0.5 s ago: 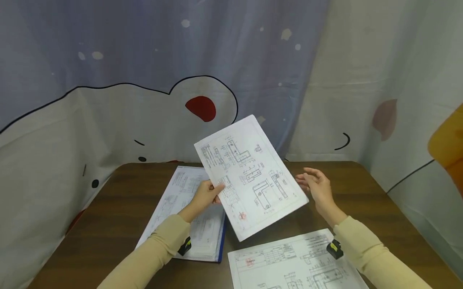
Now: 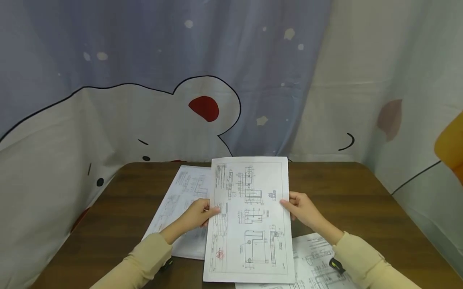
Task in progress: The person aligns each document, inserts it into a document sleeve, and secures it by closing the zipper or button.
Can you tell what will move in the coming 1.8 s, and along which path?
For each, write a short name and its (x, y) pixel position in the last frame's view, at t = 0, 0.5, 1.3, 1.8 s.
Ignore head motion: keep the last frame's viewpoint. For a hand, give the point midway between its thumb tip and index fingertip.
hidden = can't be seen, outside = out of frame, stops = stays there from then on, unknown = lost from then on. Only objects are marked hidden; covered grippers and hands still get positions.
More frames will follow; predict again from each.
white technical drawing sheet: (250, 217) (257, 217) (266, 216) (260, 221)
right hand: (276, 200) (284, 205) (291, 207) (283, 210)

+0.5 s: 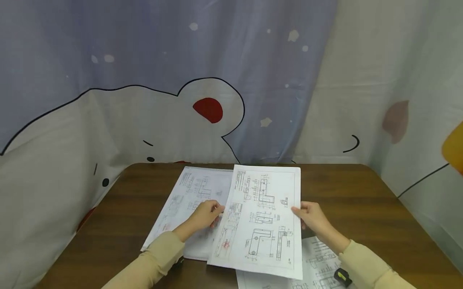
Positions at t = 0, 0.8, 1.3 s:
white technical drawing sheet: (260, 218) (270, 217) (264, 223)

